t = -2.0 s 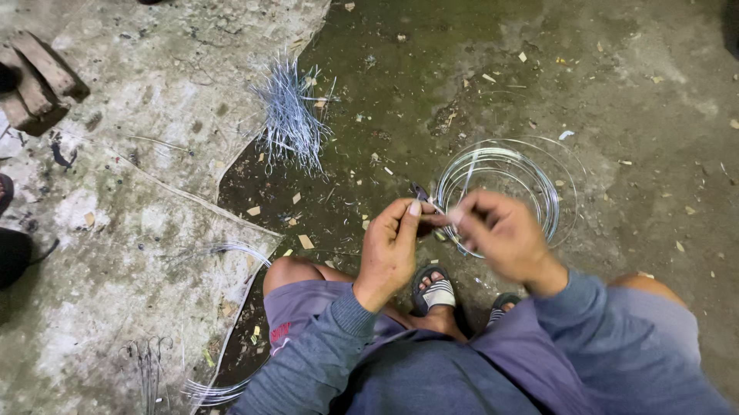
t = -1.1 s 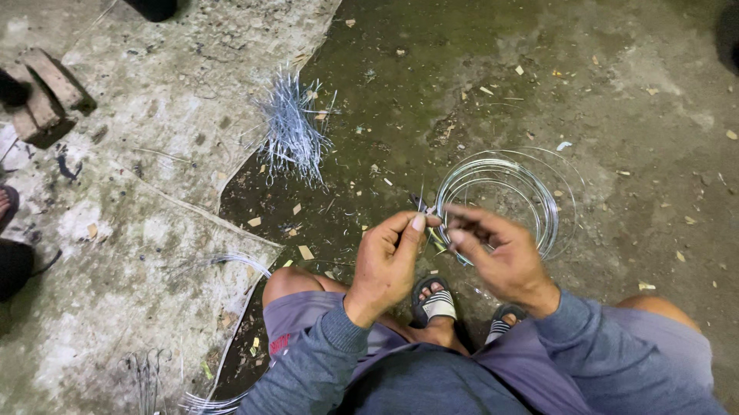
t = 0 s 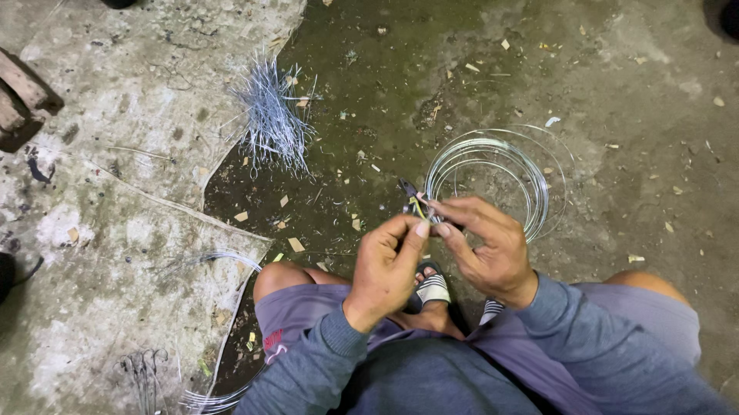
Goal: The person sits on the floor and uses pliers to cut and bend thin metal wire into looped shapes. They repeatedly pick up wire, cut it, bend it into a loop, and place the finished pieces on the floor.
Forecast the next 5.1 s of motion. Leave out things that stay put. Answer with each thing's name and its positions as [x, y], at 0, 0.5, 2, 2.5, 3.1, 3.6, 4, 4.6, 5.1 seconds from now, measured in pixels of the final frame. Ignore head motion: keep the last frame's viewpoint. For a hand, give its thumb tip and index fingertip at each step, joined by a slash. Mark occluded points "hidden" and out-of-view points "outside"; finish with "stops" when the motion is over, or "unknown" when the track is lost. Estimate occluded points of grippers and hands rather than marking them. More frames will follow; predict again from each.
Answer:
bundle of long thin wire strands: [427, 221] [393, 237] [490, 83] [408, 194] [418, 206] [449, 184] [449, 185] [455, 195] [450, 188]
left hand: [424, 225]/[434, 236] [334, 199]/[351, 196] [335, 167]/[348, 168] [382, 163]/[399, 158] [408, 176]/[421, 178] [440, 193]/[449, 200] [441, 195]/[451, 201] [446, 205]/[454, 215] [438, 193]/[452, 208]
right hand: [443, 228]/[437, 207] [423, 230]/[406, 228] [527, 132]/[515, 131] [434, 220]/[427, 205] [422, 245]/[422, 231] [460, 182]/[464, 160] [458, 188]/[459, 172] [462, 200]/[450, 193] [463, 183]/[451, 172]

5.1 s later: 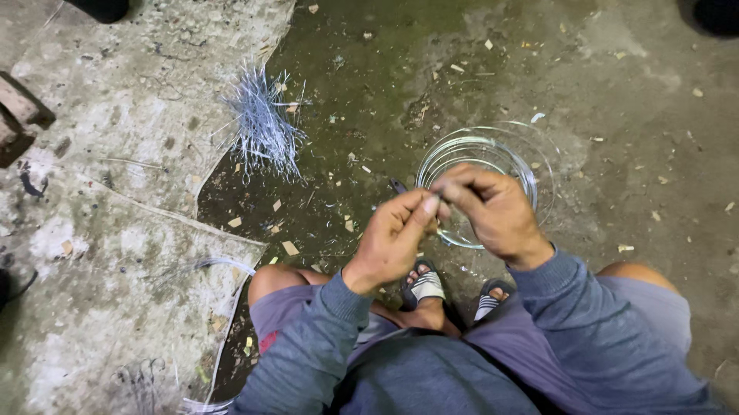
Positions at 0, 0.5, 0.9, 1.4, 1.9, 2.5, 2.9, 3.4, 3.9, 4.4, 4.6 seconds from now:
bundle of long thin wire strands: [439, 197] [382, 224] [383, 230] [381, 227] [345, 237] [317, 245] [322, 252] [337, 277] [340, 236] [344, 244] [435, 282]
left hand: [427, 203]/[442, 216] [366, 171]/[381, 181] [368, 165]/[382, 178] [367, 164]/[380, 175] [281, 156]/[297, 168] [171, 168]/[196, 183] [174, 177]/[194, 188] [236, 198]/[251, 206] [417, 281]/[417, 236] [431, 297]/[441, 293] [427, 289]/[434, 288]
right hand: [451, 192]/[439, 181] [395, 244]/[385, 238] [394, 239]/[384, 243] [396, 236]/[394, 242] [399, 263]/[400, 260] [444, 278]/[443, 268] [460, 292]/[461, 284] [450, 312]/[461, 307] [449, 288]/[452, 285] [458, 296]/[456, 296] [456, 284]/[456, 288]

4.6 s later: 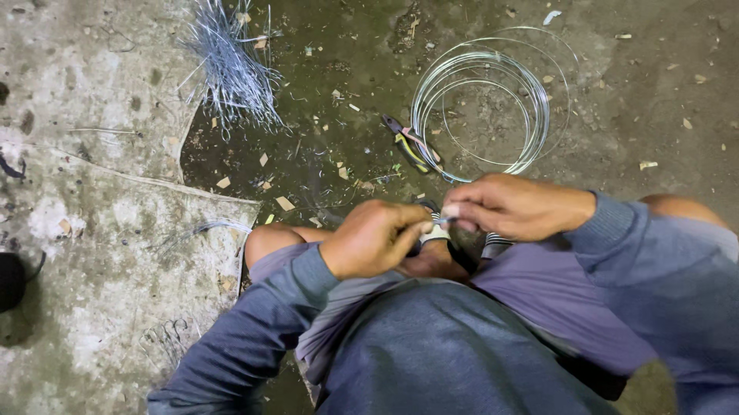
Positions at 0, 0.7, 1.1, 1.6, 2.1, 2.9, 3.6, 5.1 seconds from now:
bundle of long thin wire strands: [430, 221] [425, 228] [429, 232] [433, 217] [448, 212] [443, 190] [464, 195] [420, 229]
left hand: [422, 230]/[429, 227] [411, 234]/[415, 248] [414, 236]/[416, 249] [413, 227]/[414, 227] [436, 223]/[442, 227] [434, 201]/[439, 199] [457, 205]/[461, 199] [405, 241]/[426, 243]
right hand: [453, 223]/[455, 225] [458, 240]/[453, 218] [464, 240]/[449, 223] [470, 213]/[466, 212] [467, 222]/[449, 198] outside [580, 246]/[595, 252] [460, 225]/[460, 207]

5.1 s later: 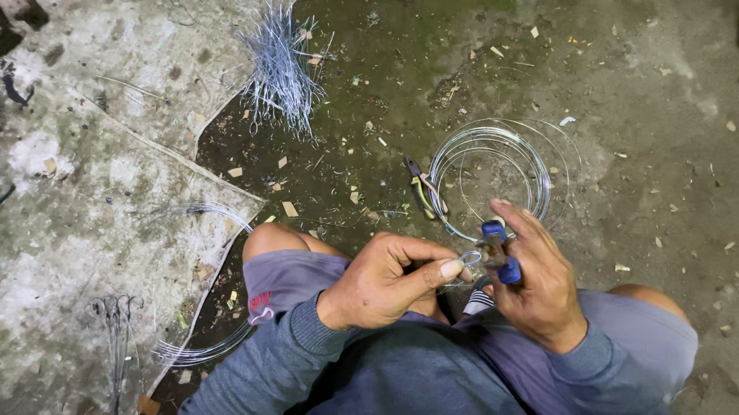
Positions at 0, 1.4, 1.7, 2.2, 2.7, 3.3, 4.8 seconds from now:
bundle of long thin wire strands: [468, 261] [480, 284] [481, 286] [481, 281] [481, 280] [475, 264] [474, 278]
blue-handled pliers: [499, 251] [497, 266] [500, 273] [497, 268] [499, 271] [493, 260] [492, 270]
left hand: [453, 267]/[467, 274] [461, 283]/[478, 296] [460, 286]/[477, 302] [463, 285]/[481, 297] [464, 285]/[480, 295] [463, 275]/[469, 267] [453, 281]/[468, 297]
right hand: [491, 266]/[498, 250] [472, 262]/[508, 259] [482, 263]/[509, 257] [467, 273]/[503, 256] [475, 265]/[505, 254] [491, 264]/[500, 248] [483, 263]/[501, 259]

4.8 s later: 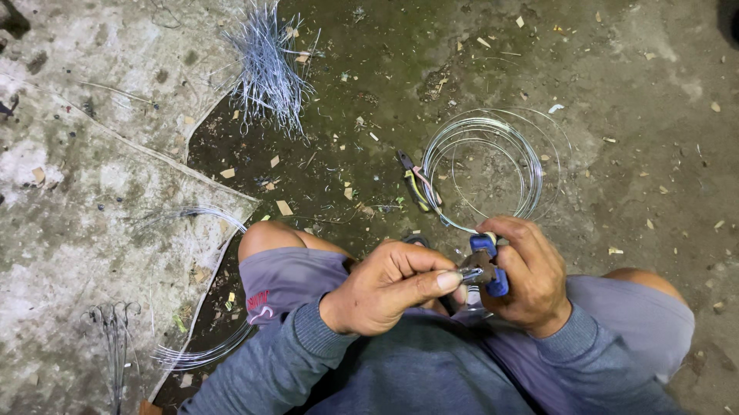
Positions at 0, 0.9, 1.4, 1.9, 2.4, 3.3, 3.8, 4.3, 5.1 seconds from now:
bundle of long thin wire strands: [468, 276] [468, 244] [461, 245] [460, 256] [387, 181] [393, 196] [379, 213] [356, 211] [314, 202]
blue-handled pliers: [487, 265] [516, 225] [512, 214] [512, 226] [488, 193] [476, 246] [471, 270] stops
left hand: [447, 279]/[463, 294] [454, 260]/[463, 257] [455, 257]/[454, 249] [442, 265]/[447, 272] [387, 185]/[401, 193] [388, 189]/[406, 183] [353, 186]/[371, 191] [286, 174]/[301, 177] [194, 167]/[203, 166]
right hand: [477, 259]/[495, 255] [490, 238]/[484, 233] [477, 237]/[467, 235] [486, 247]/[477, 239] [481, 210]/[502, 219] [400, 214]/[395, 210] [393, 228]/[395, 223] [399, 234]/[392, 222] [410, 246]/[403, 224]

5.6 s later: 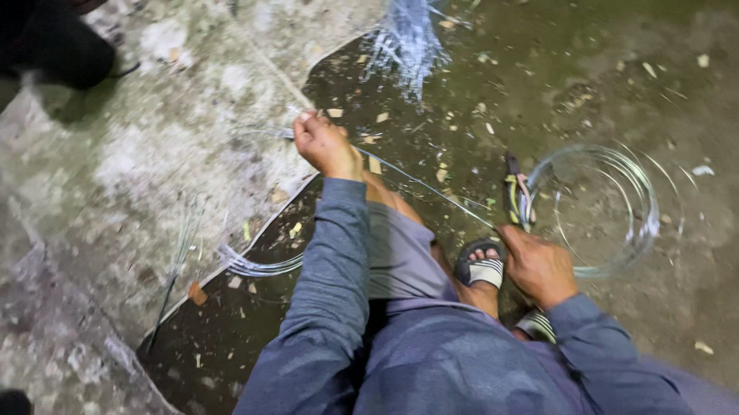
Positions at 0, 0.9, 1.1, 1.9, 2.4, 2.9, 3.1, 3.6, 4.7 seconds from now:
bundle of long thin wire strands: [410, 178] [419, 183] [418, 193] [423, 190] [425, 191] [512, 192] [540, 222] [529, 181] [461, 150]
left hand: [307, 114]/[317, 115] [328, 91]/[337, 80] [328, 88]/[341, 88] [329, 106]/[344, 109] [320, 113]/[331, 114] [427, 161]/[404, 125] [478, 206]/[488, 192] [499, 196]/[504, 195] [347, 167]/[339, 156]
right hand: [508, 245]/[503, 231] [516, 277]/[503, 272] [507, 295]/[495, 292] [540, 287]/[531, 269] [539, 267]/[524, 259] [608, 251]/[596, 233] [627, 256]/[616, 241] outside [637, 272]/[653, 242]

